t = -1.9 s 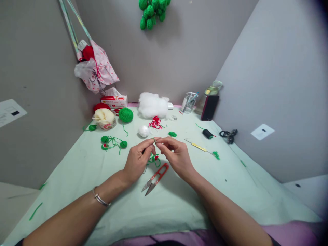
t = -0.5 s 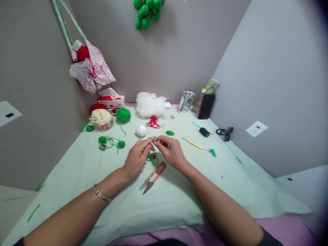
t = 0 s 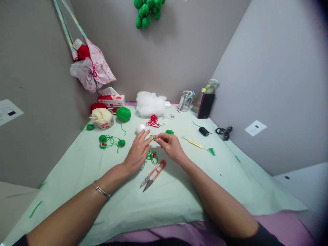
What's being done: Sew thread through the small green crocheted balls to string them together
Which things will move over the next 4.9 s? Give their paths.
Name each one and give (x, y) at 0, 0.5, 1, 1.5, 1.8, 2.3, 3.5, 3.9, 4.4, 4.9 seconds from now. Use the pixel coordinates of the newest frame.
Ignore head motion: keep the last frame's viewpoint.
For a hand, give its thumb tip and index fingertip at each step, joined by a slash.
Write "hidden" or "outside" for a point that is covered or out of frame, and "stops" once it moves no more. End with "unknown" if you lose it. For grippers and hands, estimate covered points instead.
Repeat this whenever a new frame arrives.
small green crocheted ball with yarn tail: (149, 156) (148, 157) (149, 156) (144, 154) (143, 155) (143, 155) (148, 146) (151, 152) (161, 150) (183, 139)
sewing needle: (155, 139) (152, 143) (154, 141) (154, 140) (151, 142) (149, 143) (155, 137) (156, 136) (170, 124) hidden
left hand: (148, 145)/(155, 137) (147, 146)/(155, 139) (147, 146)/(156, 139) (148, 143)/(152, 142) (149, 140)/(148, 141) (149, 140)/(147, 143) (149, 140)/(147, 139) (154, 144)/(154, 145) (151, 142)/(147, 146) (153, 158)/(154, 161)
right hand: (154, 141)/(152, 141) (153, 142)/(153, 145) (152, 142)/(155, 146) (153, 140)/(154, 143) (151, 143)/(151, 146) (151, 144)/(150, 145) (155, 137)/(156, 138) (157, 136)/(157, 137) (168, 126)/(167, 129) (182, 121)/(181, 123)

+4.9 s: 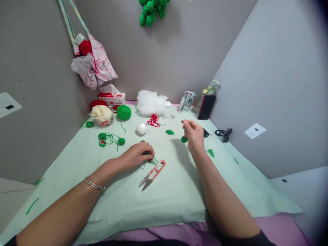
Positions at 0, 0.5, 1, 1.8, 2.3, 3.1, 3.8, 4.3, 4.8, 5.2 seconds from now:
small green crocheted ball with yarn tail: (184, 139) (176, 146) (165, 155) (165, 154) (165, 153) (167, 151) (164, 149) (163, 150) (164, 151) (156, 151)
green crocheted leaf piece: (170, 132) (167, 132) (153, 143) (154, 139) (158, 146) (153, 142) stops
sewing needle: hidden hidden hidden (163, 131) (161, 131) (161, 130) (156, 139) stops
left hand: (153, 157)/(154, 160) (153, 146)/(154, 145) (153, 139)/(151, 139) (143, 136)/(144, 134) (157, 146)/(155, 144) (153, 141)/(154, 134) (154, 142)/(154, 135) (153, 143)/(154, 136) (153, 139)/(153, 134) (152, 139)/(151, 133)
right hand: (183, 121)/(182, 123) (167, 133)/(169, 134) (155, 140)/(155, 142) (162, 136)/(161, 139) (161, 137)/(160, 140) (160, 135)/(159, 134) (158, 136)/(160, 138) (156, 137)/(159, 139) (155, 138)/(158, 141) (156, 138)/(157, 141)

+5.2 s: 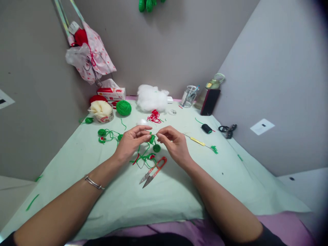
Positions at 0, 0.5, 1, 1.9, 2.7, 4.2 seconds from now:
small green crocheted ball with yarn tail: (157, 148) (149, 146) (144, 149) (148, 156) (148, 155) (149, 135)
green crocheted leaf piece: (152, 139) (150, 137) (151, 145) (152, 153) (153, 155) (153, 150)
sewing needle: (155, 134) (155, 131) (156, 143) (156, 142) (158, 138) (165, 127)
left hand: (153, 135)/(152, 129) (152, 133)/(149, 129) (155, 141)/(152, 134) (159, 144)/(158, 147) (159, 143)/(156, 150) (156, 139)/(155, 139)
right hand: (157, 134)/(158, 137) (159, 132)/(155, 133) (159, 134)/(157, 137) (155, 140)/(153, 142) (158, 135)/(159, 138) (165, 127)/(164, 129)

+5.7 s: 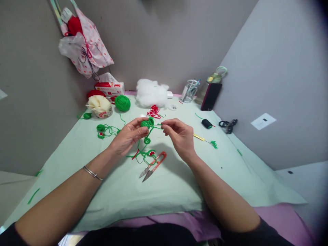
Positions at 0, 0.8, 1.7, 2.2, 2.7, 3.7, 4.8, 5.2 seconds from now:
small green crocheted ball with yarn tail: (145, 125) (149, 128) (149, 128) (153, 136) (145, 151) (148, 154) (151, 143) (150, 142)
green crocheted leaf piece: (149, 132) (155, 135) (154, 133) (157, 138) (156, 143) (157, 145) (155, 150) (153, 149)
left hand: (149, 128)/(149, 120) (152, 130)/(155, 124) (154, 132)/(155, 124) (156, 132)/(157, 132) (158, 134)/(156, 143) (161, 141)/(161, 141) (156, 134)/(153, 136) (153, 132)/(151, 135)
right hand: (162, 125)/(161, 126) (159, 129)/(159, 130) (158, 130)/(159, 126) (157, 130)/(156, 130) (159, 127)/(161, 129) (161, 125)/(164, 128) (157, 128)/(159, 130) (157, 128)/(159, 131)

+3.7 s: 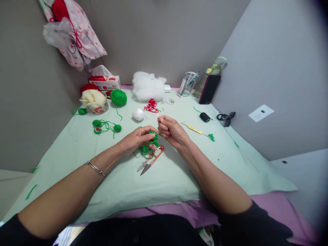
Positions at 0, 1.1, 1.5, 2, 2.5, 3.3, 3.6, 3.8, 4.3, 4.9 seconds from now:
small green crocheted ball with yarn tail: (146, 148) (148, 137) (147, 136) (148, 140) (148, 138) (145, 135) (146, 136) (145, 134) (146, 128) (145, 126)
green crocheted leaf piece: (154, 139) (152, 144) (150, 143) (150, 147) (152, 145) (152, 142) (153, 142) (149, 142) (151, 136) (151, 135)
sewing needle: (158, 118) (156, 118) (154, 124) (149, 121) (153, 122) (151, 127) (151, 126) (155, 122) (165, 111) (171, 110)
left hand: (158, 135)/(158, 135) (153, 128)/(151, 130) (150, 126)/(148, 129) (154, 128)/(152, 131) (154, 130)/(153, 132) (152, 134)/(148, 132) (151, 131)/(148, 132) (150, 126)/(148, 131) (147, 126)/(150, 125) (146, 125)/(147, 122)
right hand: (158, 118)/(161, 122) (154, 122)/(155, 124) (153, 121)/(156, 124) (150, 124)/(155, 129) (154, 123)/(157, 127) (150, 138)/(152, 138) (149, 136)/(152, 137) (154, 138)/(155, 138) (159, 116)/(155, 120) (165, 112)/(160, 115)

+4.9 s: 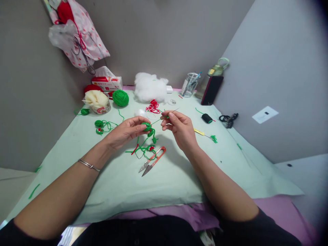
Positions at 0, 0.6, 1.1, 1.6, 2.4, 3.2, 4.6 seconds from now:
small green crocheted ball with yarn tail: (147, 127) (145, 123) (144, 123) (143, 122) (144, 122) (145, 128) (141, 120)
green crocheted leaf piece: (152, 136) (148, 133) (147, 133) (146, 132) (148, 132) (150, 137) (143, 132)
sewing needle: (173, 111) (150, 126) (150, 127) (149, 128) (152, 128) (153, 131) (155, 129)
left hand: (148, 126)/(149, 123) (145, 120)/(147, 119) (144, 118)/(148, 118) (143, 117)/(147, 118) (146, 124)/(147, 118) (151, 134)/(147, 127) (146, 122)/(144, 119)
right hand: (167, 113)/(162, 116) (153, 127)/(150, 129) (152, 129)/(150, 130) (152, 131)/(150, 132) (153, 131)/(152, 133) (154, 133)/(152, 135) (154, 130)/(158, 135)

